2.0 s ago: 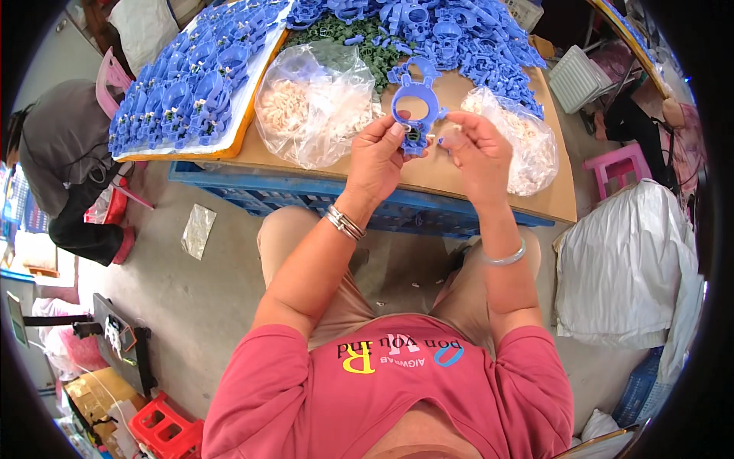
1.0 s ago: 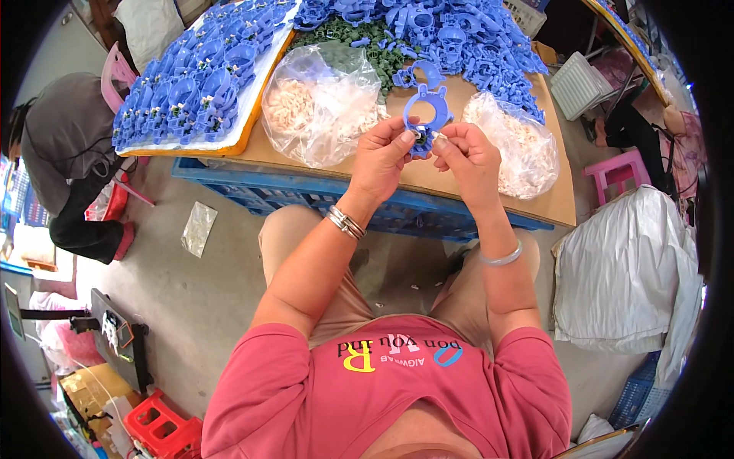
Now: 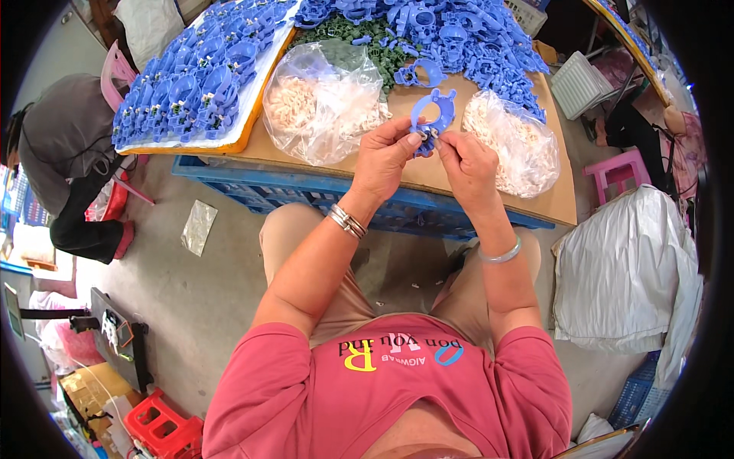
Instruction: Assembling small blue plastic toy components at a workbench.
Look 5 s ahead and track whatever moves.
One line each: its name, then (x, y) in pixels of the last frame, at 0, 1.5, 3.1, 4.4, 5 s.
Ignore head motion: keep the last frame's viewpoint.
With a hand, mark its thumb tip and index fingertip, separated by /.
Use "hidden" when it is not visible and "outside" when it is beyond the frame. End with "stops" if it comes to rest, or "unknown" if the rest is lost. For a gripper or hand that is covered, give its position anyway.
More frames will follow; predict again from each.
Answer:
blue ring-shaped toy shell with green insert: (431, 120) (432, 120) (428, 124) (434, 130) (439, 137)
right hand: (441, 143)/(444, 139) (443, 142)/(444, 138) (434, 136)/(440, 110) (433, 140)/(441, 109) (428, 140)/(441, 120)

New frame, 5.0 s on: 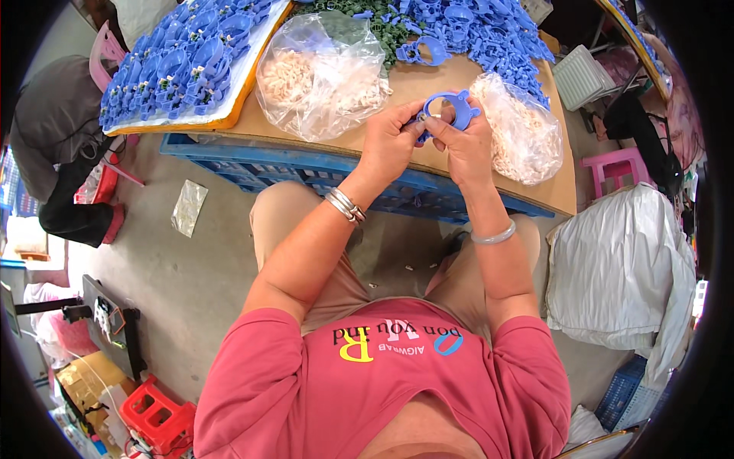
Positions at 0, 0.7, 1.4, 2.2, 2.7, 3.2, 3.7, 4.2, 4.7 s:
blue ring-shaped toy shell with green insert: (443, 116) (438, 104) (447, 102) (448, 103) (426, 103) (428, 106) (429, 108) (422, 100) (428, 102)
left hand: (424, 125)/(430, 103) (418, 120)/(418, 94) (426, 128)/(436, 109) (428, 129)/(436, 115) (402, 110)/(411, 102) (406, 115)/(415, 109) (409, 116)/(420, 111) (403, 108)/(414, 104) (399, 107)/(415, 104)
right hand: (430, 119)/(445, 99) (466, 99)/(459, 100) (471, 99)/(465, 104) (471, 102)/(463, 97) (452, 103)/(447, 92) (453, 104)/(445, 99) (452, 105)/(444, 98) (451, 106)/(454, 95) (466, 103)/(463, 97)

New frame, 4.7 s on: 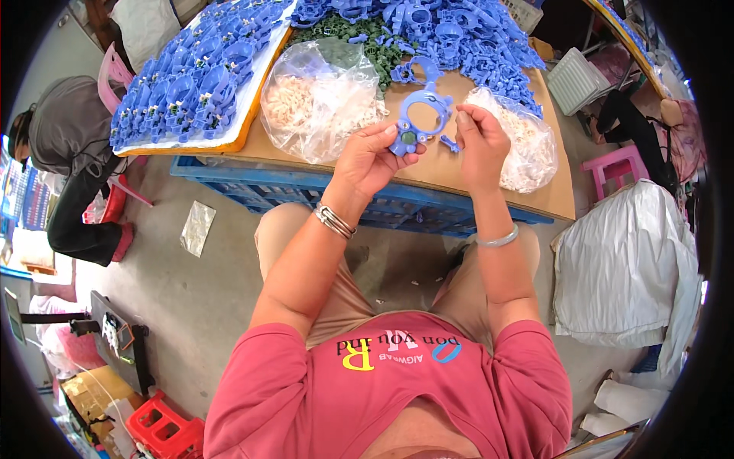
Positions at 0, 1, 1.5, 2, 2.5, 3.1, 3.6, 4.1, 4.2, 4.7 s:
blue ring-shaped toy shell with green insert: (421, 120) (442, 146) (435, 140) (432, 139) (426, 128) (436, 154) (436, 149) (437, 150) (434, 143) (401, 114)
left hand: (394, 126)/(410, 123) (406, 142)/(423, 149) (398, 139)/(414, 143) (397, 138)/(407, 141) (395, 131)/(408, 133) (407, 147)/(416, 146) (403, 144)/(416, 139) (404, 144)/(418, 148) (401, 142)/(414, 145) (375, 123)/(385, 119)
right hand: (458, 118)/(455, 113) (434, 151)/(432, 139) (422, 146)/(424, 141) (426, 144)/(424, 144) (426, 132)/(421, 129) (427, 147)/(426, 149) (429, 150)/(425, 142) (428, 155)/(429, 149) (427, 145)/(428, 139) (423, 135)/(445, 89)

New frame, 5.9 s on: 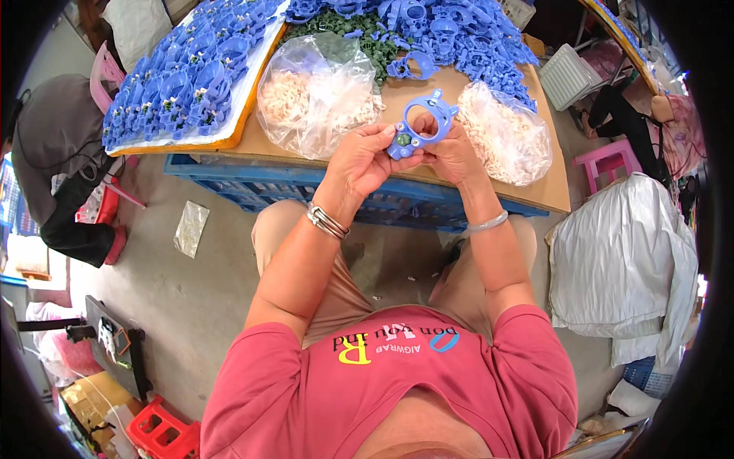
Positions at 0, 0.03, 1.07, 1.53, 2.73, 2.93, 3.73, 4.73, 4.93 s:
blue ring-shaped toy shell with green insert: (422, 124) (421, 124) (399, 109) (412, 111) (386, 105) (390, 104) (410, 110) (413, 129) (415, 126)
left hand: (390, 125)/(401, 128) (390, 126)/(401, 129) (377, 117)/(384, 116) (389, 121)/(393, 116) (370, 117)/(371, 113) (371, 115)/(374, 111) (388, 120)/(392, 115) (395, 128)/(399, 125) (395, 127)/(401, 126)
right hand: (420, 137)/(419, 135) (420, 137)/(419, 136) (415, 131)/(409, 113) (419, 127)/(417, 116) (464, 67)/(463, 64) (467, 66)/(467, 64) (432, 124)/(427, 116) (424, 136)/(424, 120) (424, 138)/(426, 123)

